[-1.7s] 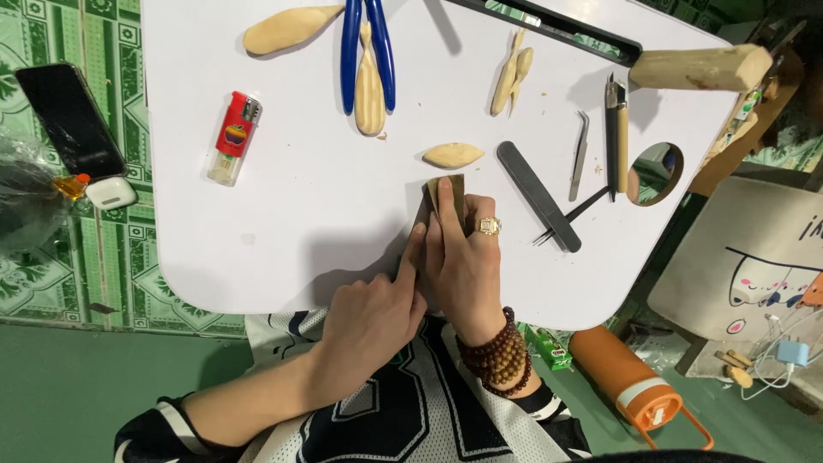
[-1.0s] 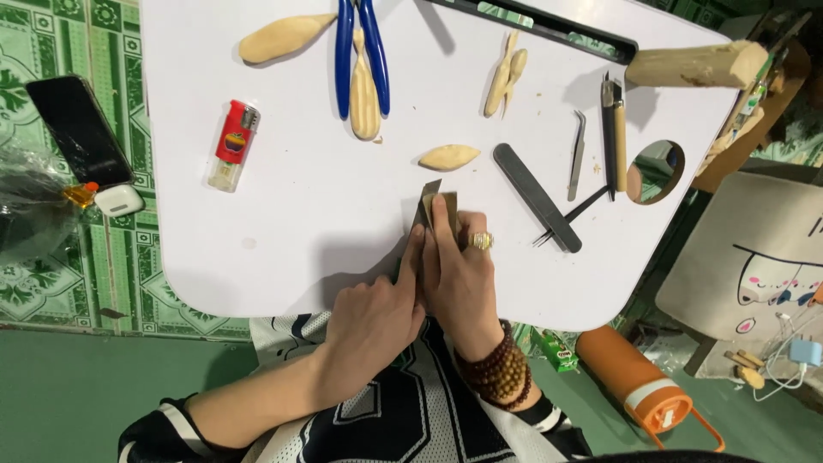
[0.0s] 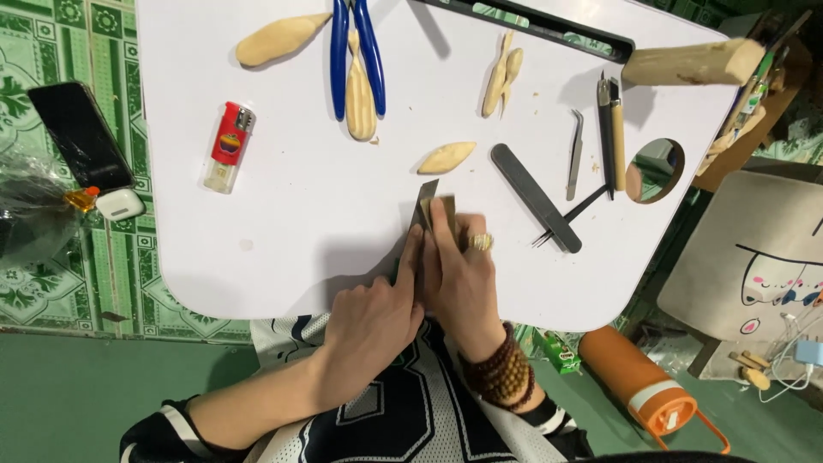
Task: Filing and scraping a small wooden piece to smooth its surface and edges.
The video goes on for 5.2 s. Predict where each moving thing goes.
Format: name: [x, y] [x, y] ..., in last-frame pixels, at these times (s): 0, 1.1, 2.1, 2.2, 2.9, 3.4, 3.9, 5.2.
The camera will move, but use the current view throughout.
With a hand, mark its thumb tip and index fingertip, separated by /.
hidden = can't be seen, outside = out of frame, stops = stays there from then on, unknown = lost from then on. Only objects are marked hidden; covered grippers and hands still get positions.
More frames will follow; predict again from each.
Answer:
green utility knife: [417, 221] [410, 226] [384, 248] [384, 248] [384, 252] [385, 249] stops
folded brown sandpaper: [440, 219] [436, 217] [426, 242] [426, 241] [424, 248] [433, 228] [426, 239] [433, 234]
left hand: [420, 301]/[412, 232] [407, 298]/[410, 232] [384, 280]/[403, 233] [383, 281]/[401, 237] [384, 277]/[402, 231] [381, 281]/[400, 233] [375, 279]/[399, 232] [378, 274]/[395, 233]
right hand: [427, 238]/[438, 202] [427, 238]/[430, 205] [431, 254]/[414, 229] [433, 255]/[416, 231] [428, 259]/[409, 240] [441, 240]/[425, 216] [435, 249]/[414, 230] [435, 235]/[431, 221]

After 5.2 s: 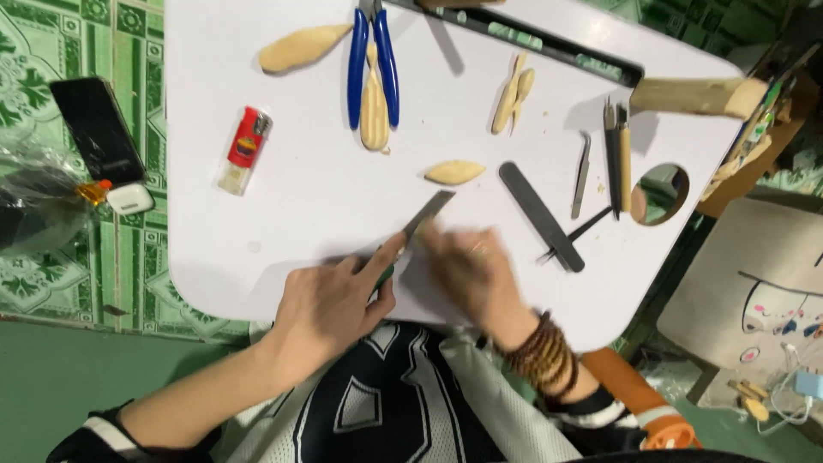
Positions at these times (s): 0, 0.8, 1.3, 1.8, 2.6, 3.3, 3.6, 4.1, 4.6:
folded brown sandpaper: [440, 244] [439, 240] [444, 238] [440, 237] [448, 230] [438, 237] [443, 231] [422, 254] [460, 213]
right hand: [441, 245]/[438, 231] [444, 252]/[429, 229] [446, 250]/[435, 225] [451, 249]/[440, 224] [454, 244]/[445, 219] [441, 253]/[434, 220] [449, 249]/[440, 220] [423, 269]/[410, 243] [460, 226]/[450, 200]

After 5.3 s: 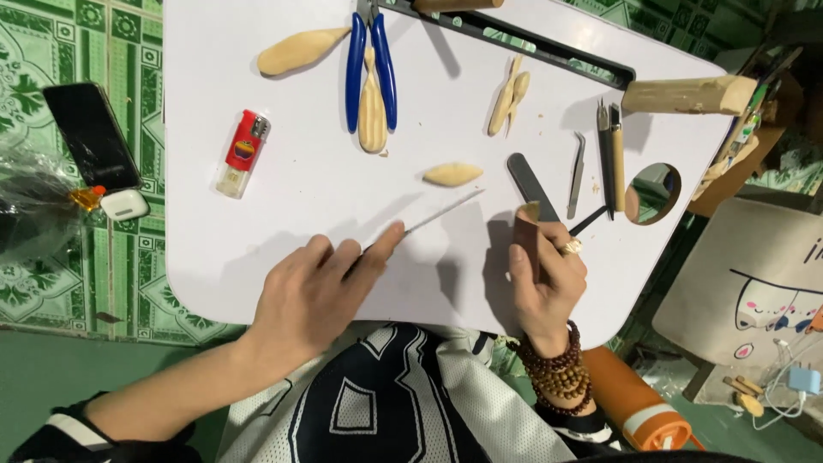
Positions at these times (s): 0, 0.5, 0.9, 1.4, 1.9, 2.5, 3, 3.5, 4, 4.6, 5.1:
green utility knife: [379, 243] [371, 223] [367, 222] [369, 220] [371, 222] [363, 218] [366, 219] [360, 216] stops
folded brown sandpaper: [527, 228] [482, 261] [476, 259] [446, 245] [451, 251] [423, 242] [442, 249] [425, 239] [462, 254] [444, 251] [455, 251]
left hand: [361, 264]/[400, 231] [374, 242]/[408, 236] [349, 231]/[404, 229] [352, 240]/[401, 225] [348, 236]/[395, 225] [344, 239]/[395, 221] [350, 236]/[391, 223] [345, 238]/[395, 219] [336, 234]/[389, 223] [352, 226]/[391, 224] [348, 223]/[403, 223]
right hand: [516, 247]/[514, 223] [482, 276]/[468, 257] [474, 276]/[465, 247] [447, 261]/[436, 232] [453, 266]/[442, 236] [431, 254]/[412, 226] [447, 264]/[433, 232] [440, 253]/[417, 222] [465, 269]/[452, 238] [454, 263]/[438, 235] [458, 263]/[446, 236]

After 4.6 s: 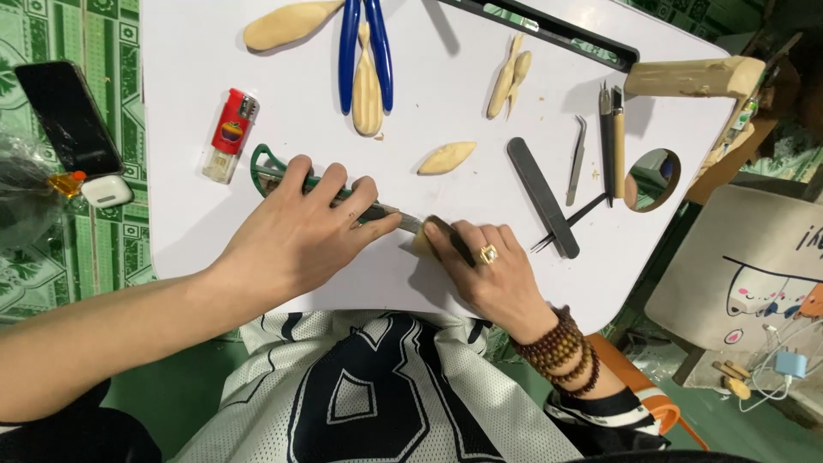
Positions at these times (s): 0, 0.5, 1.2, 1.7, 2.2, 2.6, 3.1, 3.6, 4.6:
green utility knife: [352, 201] [353, 201] [352, 200] [354, 203] [355, 202] [355, 202] [356, 202] [353, 206] [366, 220]
folded brown sandpaper: [440, 239] [451, 239] [451, 241] [464, 248] [447, 237] [433, 235] [443, 237] [473, 251] [503, 252]
left hand: [344, 213]/[384, 211] [340, 211]/[397, 210] [331, 214]/[394, 210] [332, 213]/[398, 213] [347, 228]/[399, 214] [353, 226]/[403, 214] [344, 216]/[399, 216] [339, 223]/[398, 216] [357, 223]/[396, 207]
right hand: [449, 252]/[433, 223] [453, 251]/[441, 224] [452, 249]/[442, 225] [465, 259]/[456, 230] [443, 245]/[439, 218] [433, 242]/[424, 218] [446, 252]/[435, 223] [475, 264]/[470, 235] [484, 269]/[525, 224]

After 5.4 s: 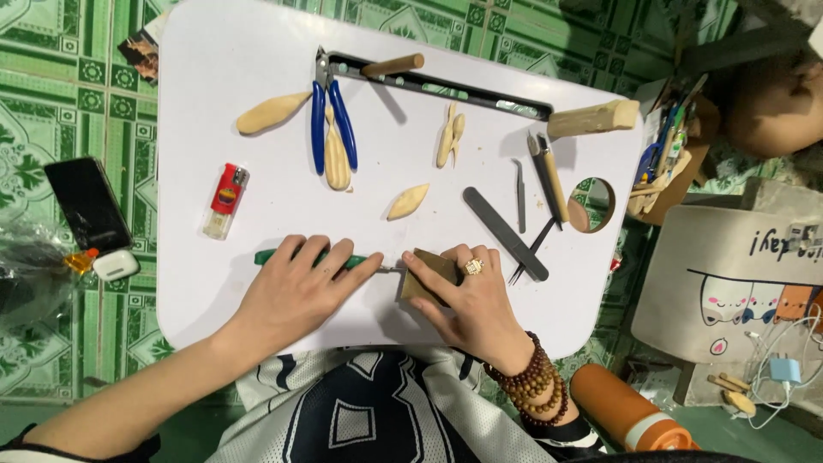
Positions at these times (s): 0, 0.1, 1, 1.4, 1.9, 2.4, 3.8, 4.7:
green utility knife: [356, 264] [354, 263] [486, 230] [510, 196] [560, 188] [534, 207] [498, 213] [570, 159]
folded brown sandpaper: [427, 277] [428, 275] [580, 201] [754, 164] [702, 204] [688, 226] [666, 241] [779, 200]
left hand: [346, 265]/[378, 252] [344, 267]/[376, 251] [510, 267]/[520, 226] [659, 227]/[582, 173] [651, 228]/[613, 179] [632, 220]/[558, 213] [583, 236]/[530, 225] [605, 171]/[555, 182]
right hand: [411, 298]/[405, 256] [411, 294]/[405, 254] [511, 218]/[589, 165] [690, 158]/outside [668, 197]/outside [689, 215]/[696, 194] [671, 204]/[671, 212] [772, 173]/[791, 187]

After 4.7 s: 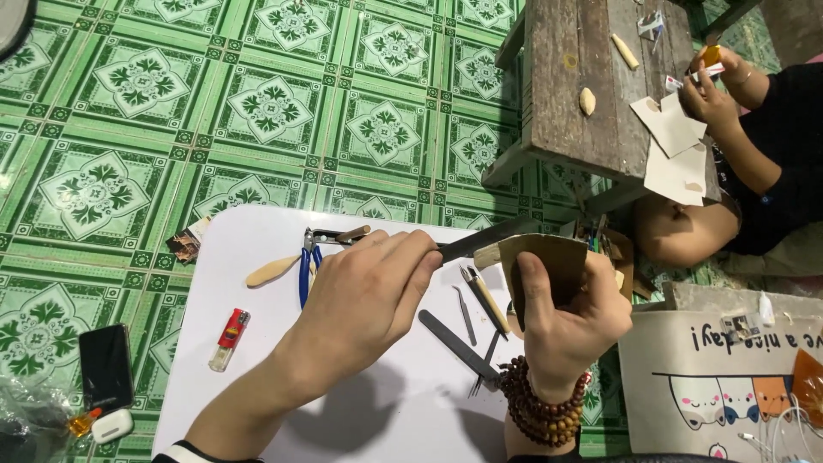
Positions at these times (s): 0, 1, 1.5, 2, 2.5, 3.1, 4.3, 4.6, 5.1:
green utility knife: [418, 257] [350, 350] [340, 370] [326, 374] [328, 382] stops
folded brown sandpaper: [544, 268] [420, 362] [401, 380] [432, 370] [426, 379] [417, 381] [395, 385] [390, 384] [384, 384]
left hand: [433, 260]/[418, 271] [360, 365]/[365, 341] [332, 375]/[360, 356] [315, 378]/[346, 351] [309, 393]/[353, 374] [319, 389]/[354, 380] [315, 391]/[348, 386] [315, 388]/[345, 382] [314, 387]/[338, 388]
right hand: [528, 253]/[551, 261] [423, 400]/[417, 327] [404, 394]/[385, 379] [442, 387]/[424, 361] [435, 394]/[414, 369] [421, 397]/[404, 378] [402, 399]/[385, 378] [396, 400]/[383, 378] [388, 400]/[377, 379]

